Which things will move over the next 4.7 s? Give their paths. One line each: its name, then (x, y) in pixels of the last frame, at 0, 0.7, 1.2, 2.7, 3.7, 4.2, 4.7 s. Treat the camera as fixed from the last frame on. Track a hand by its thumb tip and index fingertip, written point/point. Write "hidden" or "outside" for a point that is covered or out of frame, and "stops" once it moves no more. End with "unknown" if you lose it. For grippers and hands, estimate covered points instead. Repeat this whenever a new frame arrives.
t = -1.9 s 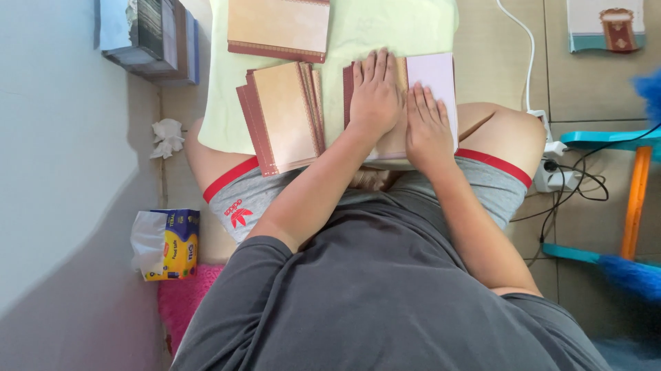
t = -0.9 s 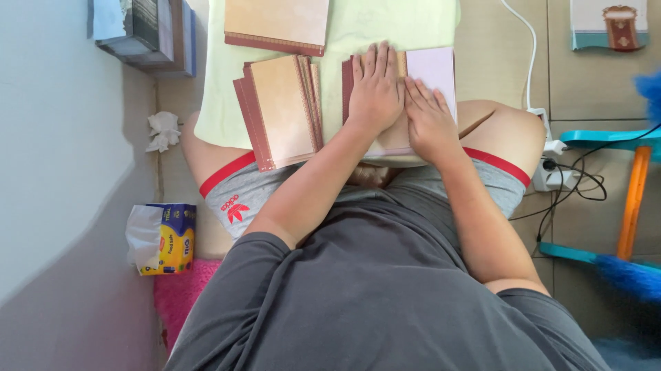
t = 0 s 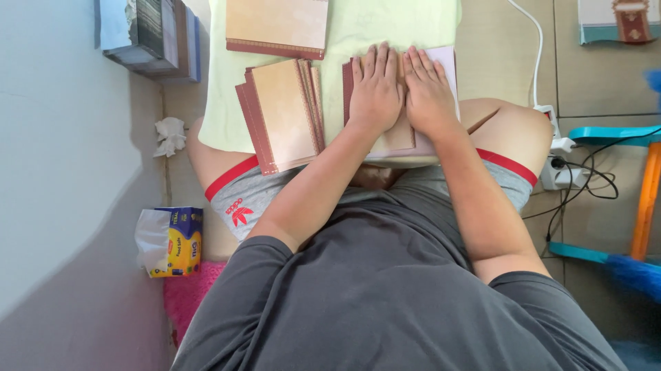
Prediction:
tan and maroon folding card with lilac inside: (385, 103) (388, 104) (387, 106) (287, 119) stops
left hand: (401, 81)/(389, 50) (406, 88)/(394, 55) (414, 141)/(415, 107) (412, 112)/(411, 81) (420, 107)/(413, 83) (412, 103)/(411, 80) (396, 102)/(399, 67)
right hand: (409, 86)/(405, 56) (408, 76)/(407, 50) (426, 71)/(412, 45) (430, 65)/(418, 51) (418, 134)/(417, 108) (434, 136)/(446, 106) (412, 147)/(410, 122)

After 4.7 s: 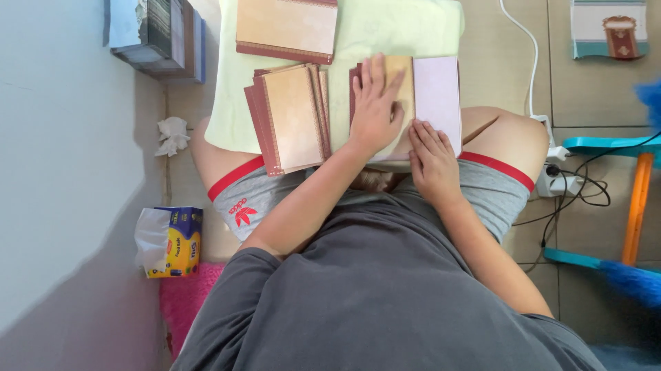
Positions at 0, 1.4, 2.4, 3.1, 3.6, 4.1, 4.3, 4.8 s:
left hand: (397, 106)/(402, 71) (403, 103)/(394, 70) (403, 88)/(399, 56) (399, 84)/(396, 55) (400, 81)/(390, 50) stops
right hand: (412, 152)/(411, 128) (411, 115)/(408, 87) (409, 105)/(409, 76) (405, 99)/(406, 72) (406, 93)/(407, 67) (413, 135)/(407, 107) (410, 93)/(401, 65) (414, 141)/(410, 111)

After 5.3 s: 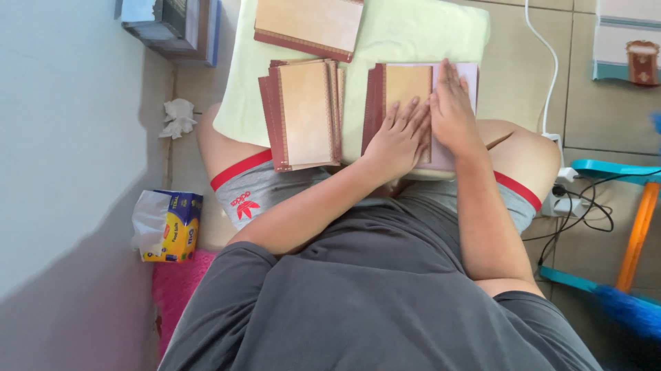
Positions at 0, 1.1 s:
tan and maroon folding card with lilac inside: (405, 111) (310, 109)
left hand: (426, 145)/(428, 111) (428, 125)/(429, 90)
right hand: (434, 98)/(442, 63) (448, 127)/(491, 108)

